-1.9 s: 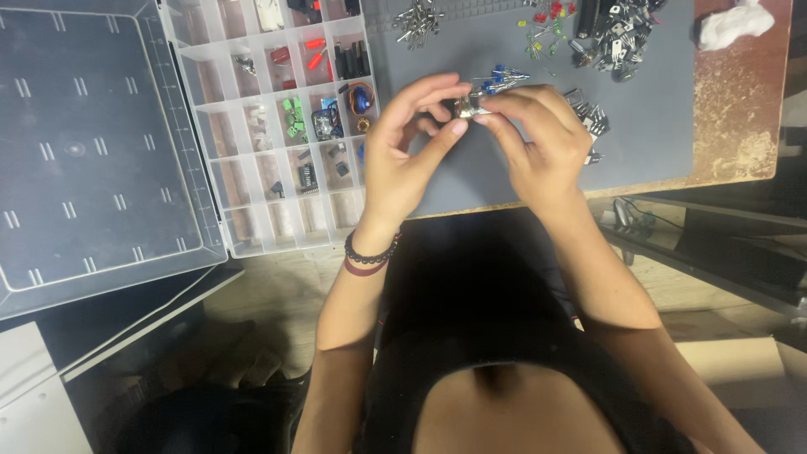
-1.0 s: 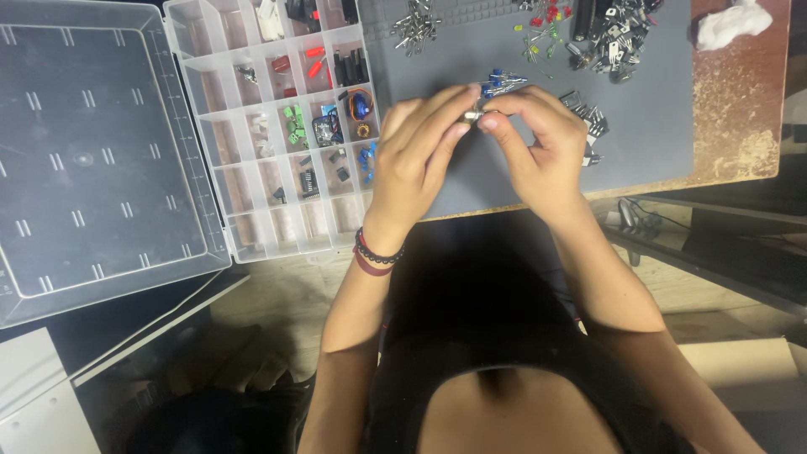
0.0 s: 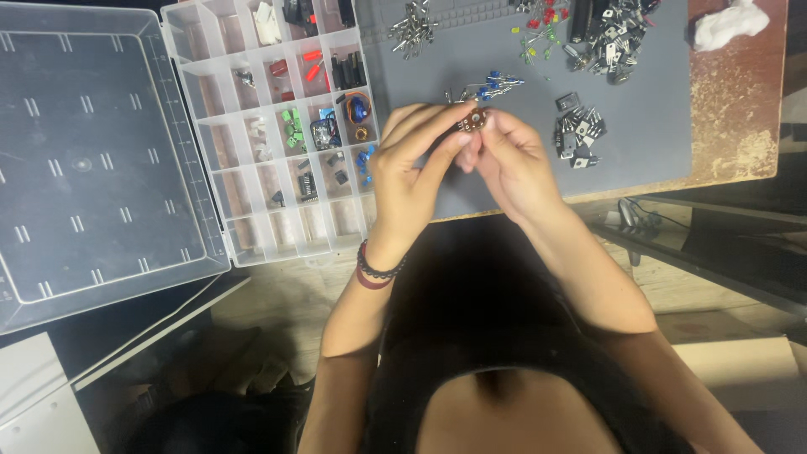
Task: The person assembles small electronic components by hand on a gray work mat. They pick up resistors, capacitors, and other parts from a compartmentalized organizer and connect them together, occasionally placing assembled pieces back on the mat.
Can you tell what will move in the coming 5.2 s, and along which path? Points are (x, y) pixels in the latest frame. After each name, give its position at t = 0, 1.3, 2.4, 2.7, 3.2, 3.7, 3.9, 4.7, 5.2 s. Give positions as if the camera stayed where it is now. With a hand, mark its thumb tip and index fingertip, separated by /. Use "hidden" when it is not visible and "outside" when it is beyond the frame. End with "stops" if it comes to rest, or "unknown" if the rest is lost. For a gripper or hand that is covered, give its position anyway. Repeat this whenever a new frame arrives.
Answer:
small metal potentiometer: (473, 121) (472, 126) hidden hidden hidden hidden hidden (251, 89) (251, 89)
small metal potentiometer: (574, 62) (574, 62) (574, 62) (574, 62) (574, 62) (574, 62) (574, 62) (574, 62) (558, 56)
left hand: (466, 133)/(469, 102) (480, 153)/(462, 119) (360, 144)/(358, 114) (223, 84)/(223, 81) (241, 82)/(240, 70) (232, 71)/(237, 72) (228, 84)/(237, 76) (481, 145)/(484, 137) (477, 142)/(480, 130)
right hand: (488, 118)/(469, 145) (484, 119)/(483, 113) (380, 134)/(390, 146) (412, 123)/(420, 143) (462, 109)/(467, 129) (531, 93)/(534, 104) (537, 90)/(543, 81) (594, 87)/(606, 67) (565, 66)/(568, 49)

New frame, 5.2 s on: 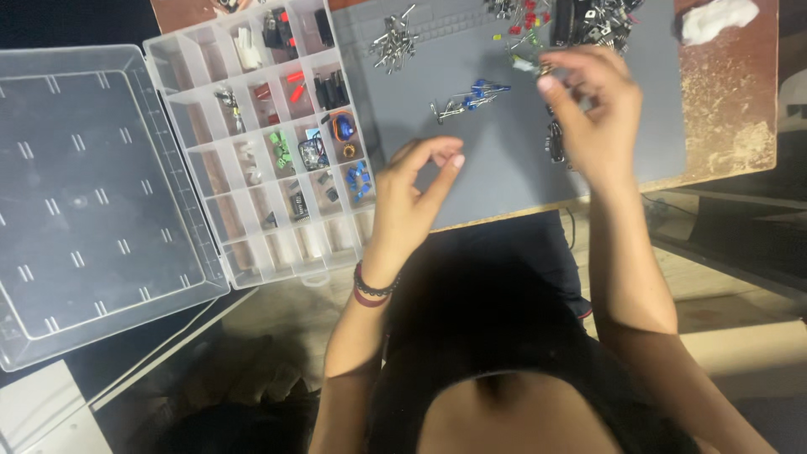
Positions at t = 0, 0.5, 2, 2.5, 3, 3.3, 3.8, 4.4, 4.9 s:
small metal potentiometer: (535, 67) (421, 147) (425, 157) (446, 158) (435, 144) (438, 147) (440, 154) (438, 145) (432, 146)
left hand: (458, 160)/(461, 147) (412, 150)/(423, 141) (431, 161)/(401, 121) (444, 172)/(441, 146) (432, 152)/(434, 137) (443, 164)/(433, 129) (415, 165)/(438, 157) (441, 164)/(429, 132) (425, 155)/(425, 130)
right hand: (543, 77)/(544, 59) (429, 162)/(434, 143) (445, 142)/(439, 159) (463, 127)/(460, 169) (446, 143)/(444, 144) (455, 140)/(447, 138) (453, 139)/(455, 178) (457, 133)/(450, 152) (436, 150)/(440, 134)

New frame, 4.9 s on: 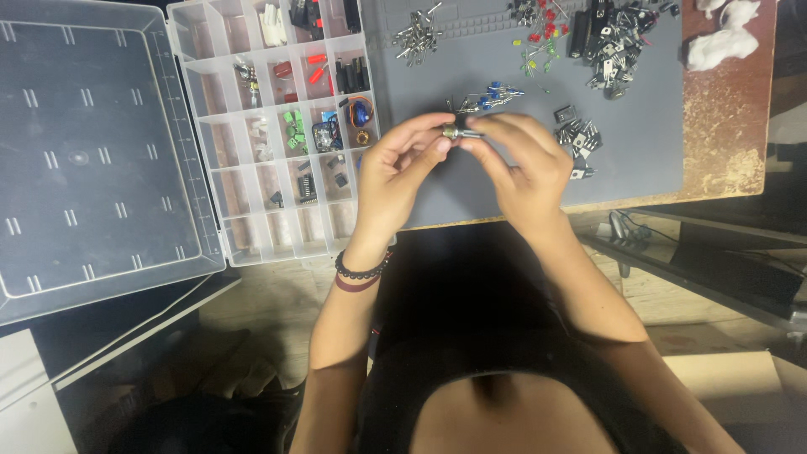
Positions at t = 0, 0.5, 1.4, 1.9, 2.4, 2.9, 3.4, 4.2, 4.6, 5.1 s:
small metal potentiometer: (455, 132) (463, 138) (463, 144) (465, 143) (476, 141) (471, 140) (469, 136) (466, 144) (476, 133) (440, 152)
left hand: (447, 141)/(449, 117) (459, 151)/(461, 122) (460, 123)/(463, 160) (463, 120)/(473, 163) (480, 161)/(474, 126) (465, 127)/(468, 150) (469, 146)/(465, 121) (463, 152)/(467, 130) (481, 148)/(472, 134) (436, 154)/(447, 163)
right hand: (461, 136)/(467, 119) (477, 132)/(476, 126) (481, 134)/(479, 151) (477, 142)/(480, 137) (500, 122)/(493, 148) (486, 130)/(482, 141) (480, 135)/(482, 130) (496, 126)/(477, 162) (492, 126)/(481, 138) (448, 152)/(450, 147)

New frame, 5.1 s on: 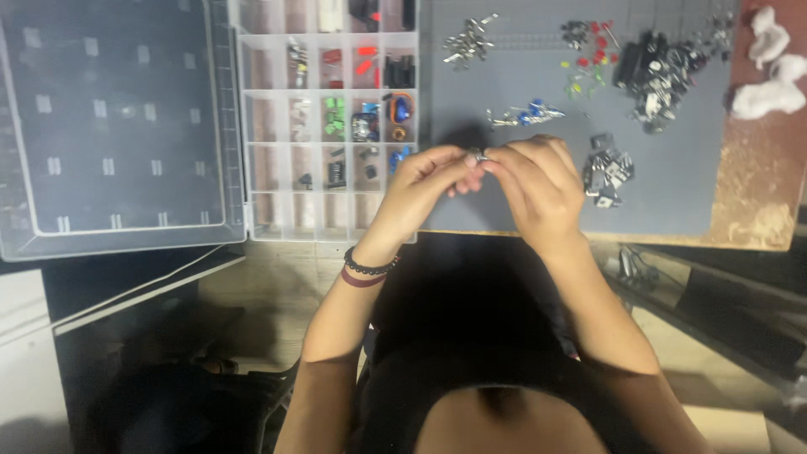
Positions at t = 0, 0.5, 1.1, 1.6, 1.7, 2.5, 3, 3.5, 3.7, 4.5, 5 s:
small metal potentiometer: (478, 156) (436, 158) (289, 57) (291, 62) (292, 60) hidden hidden hidden hidden hidden hidden
blue LED with wire leads: hidden hidden hidden hidden hidden hidden hidden (539, 119) (546, 119) (505, 139) (504, 132)
left hand: (473, 158)/(481, 169) (442, 169)/(445, 149) (295, 67)/(287, 43) (280, 71)/(287, 76) (286, 67)/(287, 76) (468, 114)/(463, 95) (528, 163)/(533, 162) (524, 165)/(530, 164) (519, 162)/(527, 158) (502, 149)/(508, 132) (497, 132)/(501, 122)
right hand: (486, 157)/(489, 153) (464, 165)/(465, 156) (497, 156)/(494, 157) (515, 147)/(508, 147) (524, 142)/(515, 144) (543, 128)/(546, 111) (530, 126)/(532, 118) (534, 118)/(538, 116) (547, 117)/(549, 116) (506, 141)/(527, 136) (503, 138)/(504, 131)

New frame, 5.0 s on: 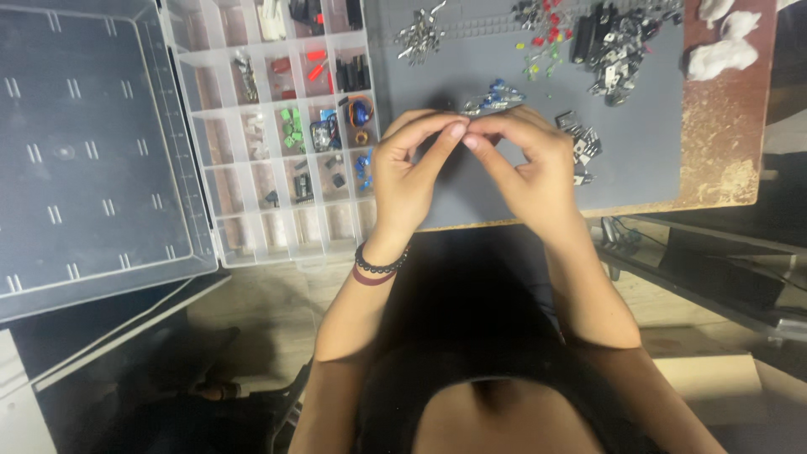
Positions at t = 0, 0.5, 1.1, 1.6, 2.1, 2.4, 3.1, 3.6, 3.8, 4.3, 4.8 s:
blue LED with wire leads: (467, 127) (468, 130) (472, 124) (476, 123) (483, 124) (496, 137) (496, 139) (500, 125) (491, 129) (489, 126) (481, 111)
left hand: (459, 128)/(463, 117) (461, 120)/(473, 117) (480, 126)/(482, 113) (477, 132)/(481, 115) (489, 133)/(487, 130) (498, 154)/(501, 146) (490, 147)/(499, 142) (481, 141)/(500, 137) (491, 136)/(491, 143) (481, 136)/(488, 142) (459, 125)/(460, 96)
right hand: (466, 134)/(466, 126) (474, 130)/(467, 129) (478, 129)/(478, 143) (475, 129)/(480, 103) (483, 120)/(482, 114) (499, 120)/(493, 119) (502, 114)/(496, 127) (509, 105)/(499, 120) (486, 118)/(487, 124) (490, 121)/(480, 124) (474, 128)/(474, 115)

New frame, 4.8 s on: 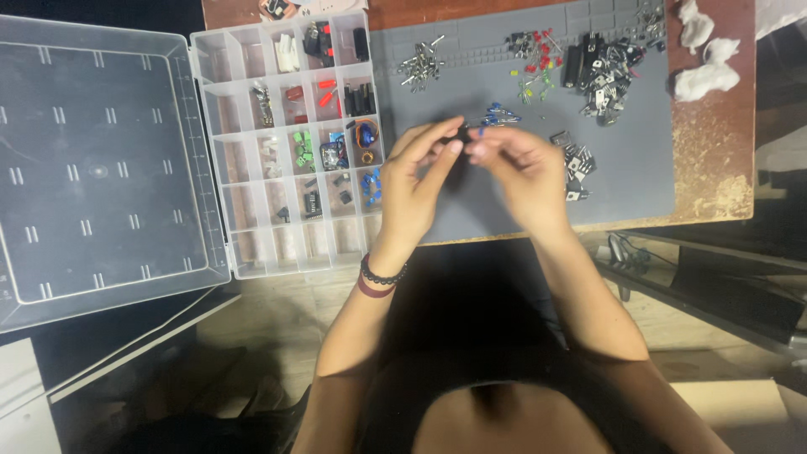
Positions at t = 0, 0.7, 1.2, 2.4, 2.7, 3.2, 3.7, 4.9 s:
blue LED with wire leads: (479, 131) (463, 144) (467, 148) (477, 145) (468, 148) (478, 155) (481, 159) (494, 162)
left hand: (457, 144)/(458, 117) (461, 148)/(464, 138) (465, 151)/(468, 142) (479, 155)/(476, 140) (470, 159)/(451, 149) (480, 166)/(489, 157) (475, 169)/(479, 157) (493, 168)/(501, 163)
right hand: (473, 146)/(473, 135) (456, 156)/(456, 154) (462, 154)/(462, 172) (481, 146)/(476, 133) (470, 154)/(473, 146) (483, 144)/(485, 144) (485, 147)/(488, 148) (500, 144)/(494, 146)

